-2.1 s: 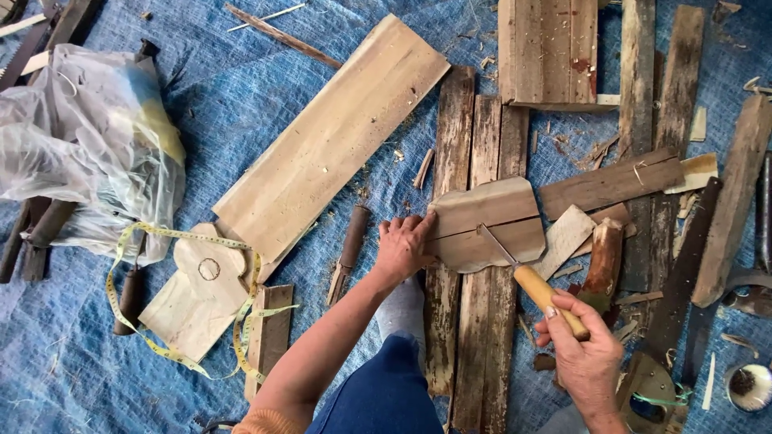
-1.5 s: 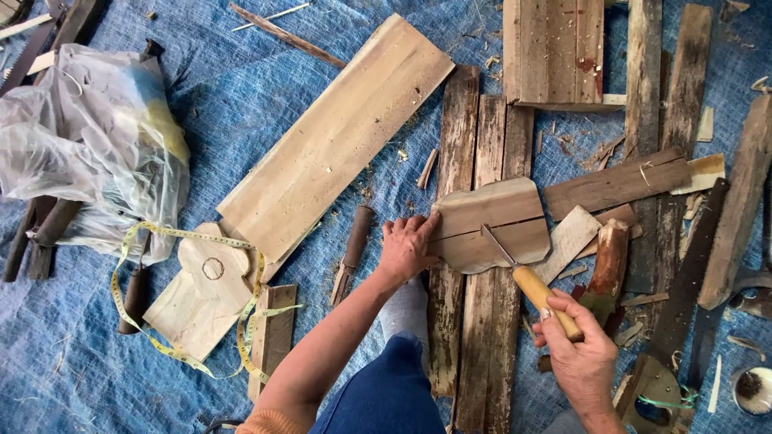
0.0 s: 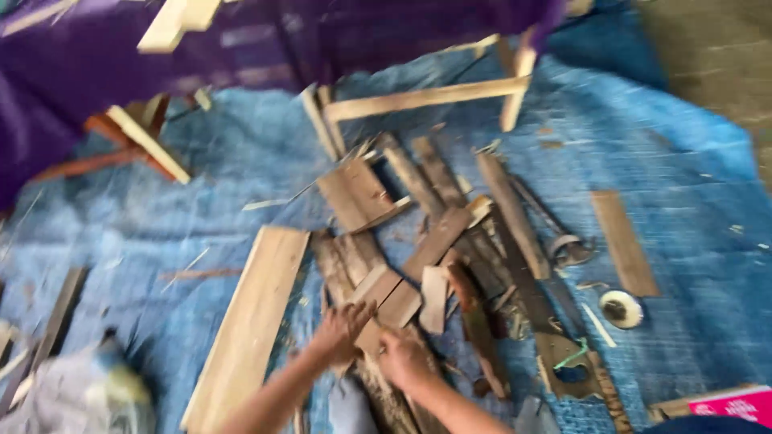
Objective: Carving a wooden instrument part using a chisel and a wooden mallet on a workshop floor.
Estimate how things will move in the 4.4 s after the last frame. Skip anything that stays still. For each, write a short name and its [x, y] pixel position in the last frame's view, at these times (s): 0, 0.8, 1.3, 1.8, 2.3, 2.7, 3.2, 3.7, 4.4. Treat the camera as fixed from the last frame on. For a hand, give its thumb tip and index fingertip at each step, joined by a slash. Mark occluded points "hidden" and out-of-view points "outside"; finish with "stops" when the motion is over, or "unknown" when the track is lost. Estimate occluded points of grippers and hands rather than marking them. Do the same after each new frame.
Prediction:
chisel with yellow wooden handle: hidden [388, 342] [365, 316] [395, 336] [312, 315] [331, 311] [332, 310] [334, 309] [339, 303]
rough wooden club mallet: [476, 325] [465, 336] [481, 324] [479, 328] [474, 342] [473, 343] [473, 345] [475, 346] [467, 345]
guitar-shaped wooden piece with dark center line: [384, 304] [364, 317] stops
left hand: [363, 353]/[371, 298] [405, 351]/[396, 339] [382, 322]/[377, 320] [411, 343]/[404, 326] [321, 305]/[302, 302] [339, 306]/[320, 296] [342, 305]/[322, 296] [344, 304]/[324, 296] [356, 298]/[338, 293]
right hand: [382, 353]/[378, 332] [442, 324]/[451, 324] [476, 347]/[497, 327] [469, 350]/[491, 337] [465, 362]/[485, 349] [463, 364]/[483, 350] [463, 366]/[483, 353] [464, 367]/[483, 355] [461, 368]/[476, 355]

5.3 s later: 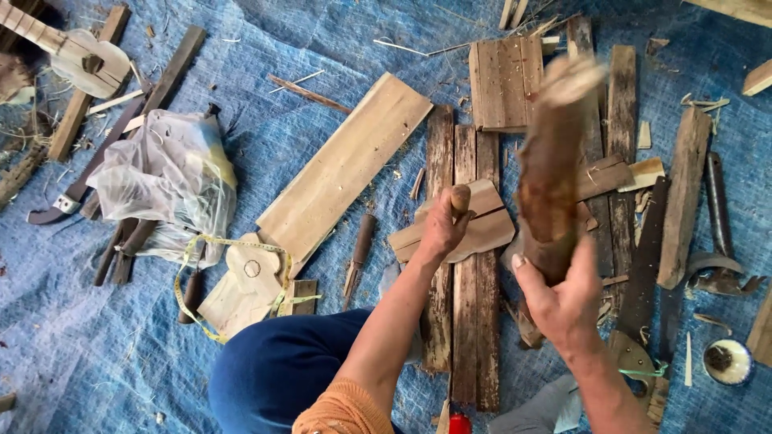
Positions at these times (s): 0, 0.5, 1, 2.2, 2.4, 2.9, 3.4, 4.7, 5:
chisel with yellow wooden handle: [460, 203] [454, 205] [455, 205] [457, 214] [462, 204] [529, 244] [516, 269] [507, 258] [504, 258]
rough wooden club mallet: [550, 199] [488, 219] [485, 217] [571, 275] [572, 276] [547, 241] stops
left hand: [478, 210]/[461, 200] [474, 211]/[459, 199] [470, 214]/[459, 207] [479, 226]/[460, 206] [474, 221]/[465, 193] [532, 237]/[520, 239] [519, 272]/[518, 250] [517, 268]/[508, 243] [514, 268]/[505, 244]
right hand: [508, 257]/[547, 229] [476, 246]/[498, 209] [473, 246]/[494, 216] [548, 285]/[583, 277] [550, 300]/[575, 279] [516, 253]/[535, 235] [516, 285]/[529, 266] [509, 277]/[515, 256] [504, 275]/[511, 255]

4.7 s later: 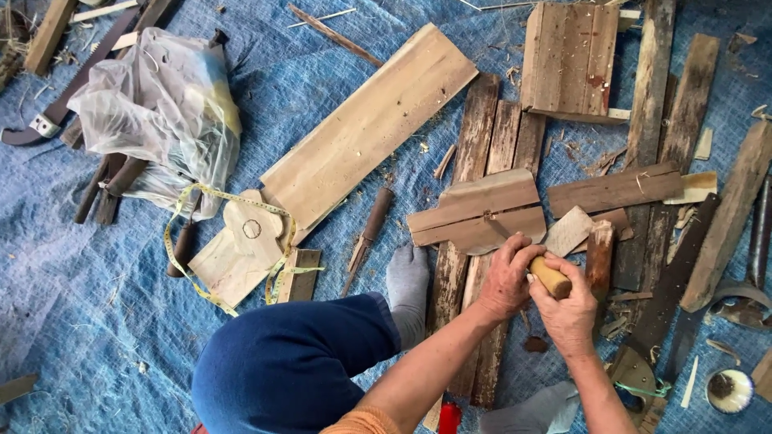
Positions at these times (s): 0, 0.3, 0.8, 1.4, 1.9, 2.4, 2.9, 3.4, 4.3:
chisel with yellow wooden handle: [536, 264] [531, 263] [544, 245] [535, 246] [533, 248] [534, 255] [528, 252] [529, 247] [532, 246]
rough wooden club mallet: [598, 271] [598, 271] [598, 271] [598, 271] [598, 271] [598, 271] [598, 271] [601, 296] [665, 371]
left hand: [544, 276]/[540, 248] [539, 274]/[536, 248] [494, 226]/[501, 209] [417, 222]/[422, 213] [427, 221]/[432, 211] [543, 273]/[549, 243] [540, 260]/[539, 251] [537, 255]/[539, 248] [540, 253]/[542, 245]
right hand: [534, 285]/[547, 265] [529, 281]/[542, 262] [554, 252]/[576, 247] [548, 253]/[570, 248] [541, 256]/[566, 250] [525, 261]/[551, 253] [538, 289]/[575, 258] [573, 294]/[605, 295] [588, 345]/[625, 328]

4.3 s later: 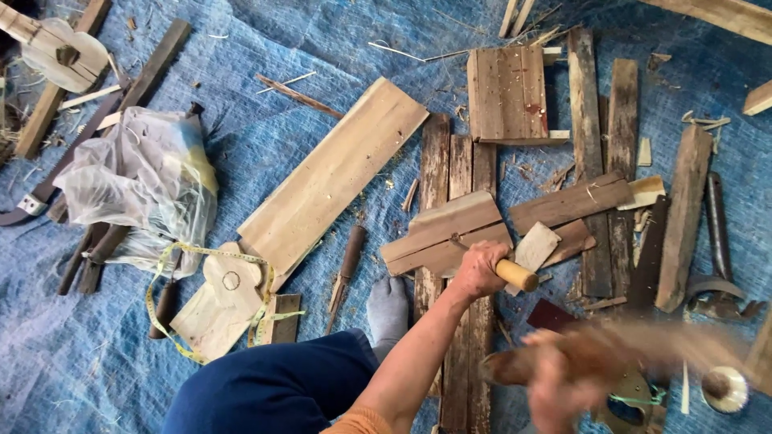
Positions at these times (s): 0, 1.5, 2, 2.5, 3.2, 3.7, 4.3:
chisel with yellow wooden handle: [498, 265] [503, 269] [502, 266] [499, 267] [494, 288] [484, 294] [529, 244]
rough wooden club mallet: [591, 356] [581, 327] [579, 322] [577, 326] [570, 288] [573, 305] [573, 305]
left hand: [506, 270]/[506, 263] [512, 275]/[508, 271] [509, 272]/[506, 269] [508, 272]/[506, 268] [491, 293]/[498, 276] [394, 257]/[394, 240] [408, 265]/[396, 237]
right hand: [547, 349]/[580, 330] [542, 354]/[545, 364] [539, 344]/[548, 344] [542, 345]/[545, 343] [534, 286]/[544, 285] [493, 325]/[496, 294] [496, 261]/[504, 250]

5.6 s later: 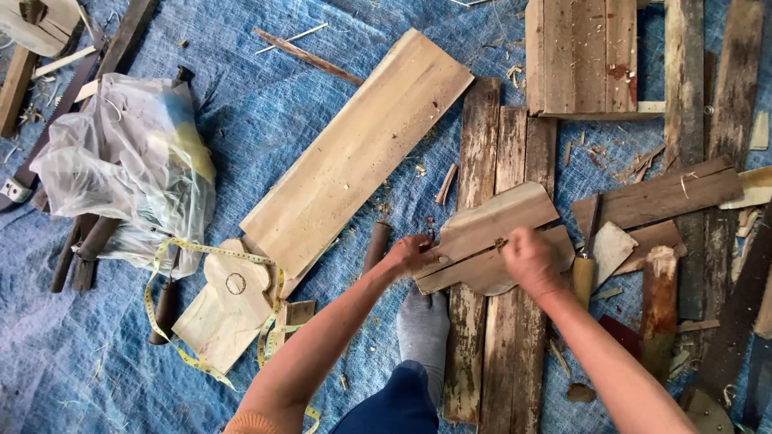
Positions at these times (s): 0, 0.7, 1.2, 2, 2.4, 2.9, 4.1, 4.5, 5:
chisel with yellow wooden handle: [585, 257] [585, 257] [601, 265] [568, 285] [573, 273] [605, 263] [569, 260] stops
left hand: [442, 257]/[433, 250] [445, 257]/[434, 235] [452, 275]/[459, 216] [455, 262]/[479, 234] [453, 260]/[478, 229] [452, 260]/[476, 230] [446, 280]/[437, 252] [443, 279]/[433, 248] [436, 270]/[430, 244]
right hand: [514, 246]/[516, 245] [534, 266]/[542, 251] [581, 299]/[609, 277] [597, 315]/[576, 281] [599, 292]/[572, 274] [614, 301]/[621, 268] [506, 257]/[506, 249] [503, 257]/[503, 250] [495, 257]/[497, 249]

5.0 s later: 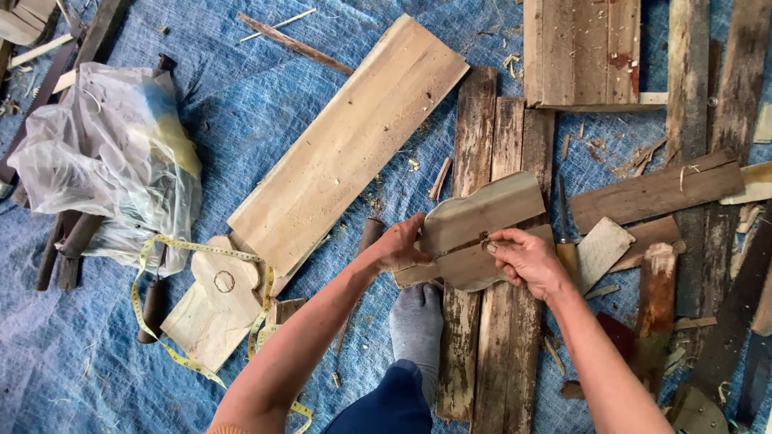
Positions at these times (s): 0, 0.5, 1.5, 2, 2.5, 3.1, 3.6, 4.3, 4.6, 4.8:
chisel with yellow wooden handle: [566, 247] [566, 247] [566, 247] [579, 253] [622, 295] [551, 282] [546, 280] [571, 286] [549, 306] [531, 313]
left hand: [432, 260]/[426, 233] [431, 261]/[427, 230] [436, 277]/[427, 237] [434, 259]/[445, 198] [455, 257]/[456, 201] [454, 257]/[453, 205] [454, 259]/[452, 206] [452, 256]/[459, 212] stops
right hand: [492, 246]/[494, 237] [480, 252]/[476, 246] [503, 283]/[509, 282] [575, 302]/[597, 278] [663, 316]/[686, 302] [582, 307]/[596, 284] [572, 301]/[584, 276] [571, 306]/[587, 277] [553, 345]/[564, 312] [533, 353]/[539, 320]

